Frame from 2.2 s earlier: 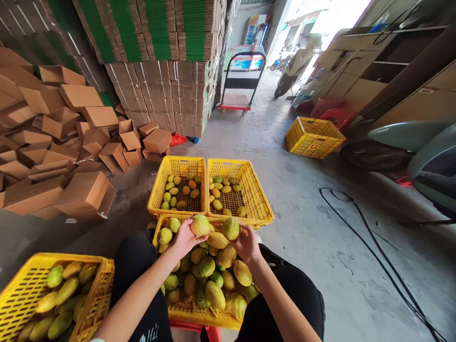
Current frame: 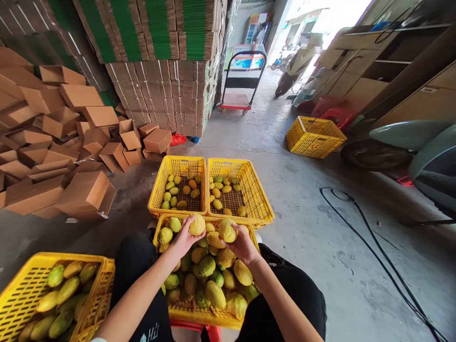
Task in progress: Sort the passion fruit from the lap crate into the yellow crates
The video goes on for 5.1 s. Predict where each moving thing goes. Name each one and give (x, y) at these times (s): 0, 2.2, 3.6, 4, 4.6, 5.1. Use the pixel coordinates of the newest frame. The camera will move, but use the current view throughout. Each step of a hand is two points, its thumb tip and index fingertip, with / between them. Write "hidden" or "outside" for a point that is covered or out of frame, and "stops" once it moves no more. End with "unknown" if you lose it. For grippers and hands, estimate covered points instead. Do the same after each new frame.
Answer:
round greenish passion fruit: (227, 231) (232, 229) (232, 228) (232, 227) (233, 225) (234, 222)
right hand: (232, 224)/(228, 223) (240, 223)/(235, 220) (235, 223)/(235, 219) (243, 225)/(237, 216) (240, 219)/(234, 219) (242, 222)/(238, 214)

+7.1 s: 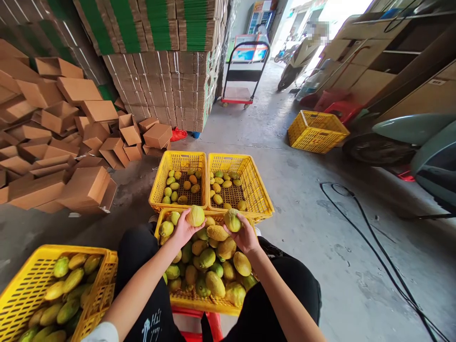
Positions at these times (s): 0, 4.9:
round yellow-green passion fruit: (196, 216) (187, 180)
round greenish passion fruit: (232, 220) (241, 181)
left hand: (191, 209)/(196, 209) (195, 221)/(195, 222)

